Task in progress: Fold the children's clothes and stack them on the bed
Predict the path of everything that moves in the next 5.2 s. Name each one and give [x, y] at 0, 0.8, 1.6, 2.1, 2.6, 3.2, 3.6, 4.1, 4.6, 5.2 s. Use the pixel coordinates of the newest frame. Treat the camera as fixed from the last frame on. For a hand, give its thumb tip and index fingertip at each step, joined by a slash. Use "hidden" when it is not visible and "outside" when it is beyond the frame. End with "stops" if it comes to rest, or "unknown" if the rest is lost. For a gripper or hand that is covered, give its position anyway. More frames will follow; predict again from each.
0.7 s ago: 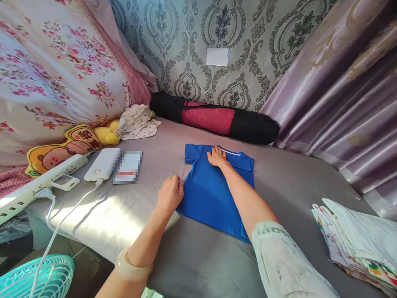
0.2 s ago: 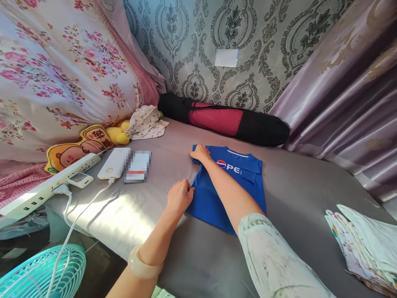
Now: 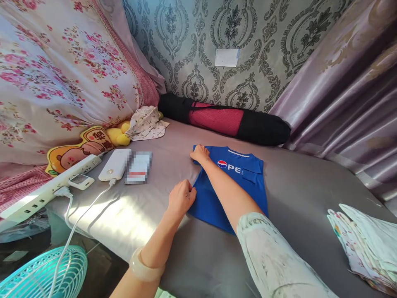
blue children's T-shirt: [227, 187] [233, 190] [235, 192] stops
left hand: [191, 189]/[191, 192] [208, 197]/[209, 195] [209, 195]/[212, 196] [211, 199]/[218, 200] [220, 204]/[218, 189] [221, 202]/[219, 189] [223, 209]/[219, 191] [223, 203]/[219, 190] stops
right hand: [192, 154]/[196, 149] [226, 152]/[225, 152] [228, 168]/[234, 151] [230, 156]/[225, 155] [219, 149]/[220, 148] [225, 149]/[221, 146] [212, 155]/[216, 150] [234, 148]/[232, 149] [236, 157]/[236, 157] [229, 163]/[221, 155]

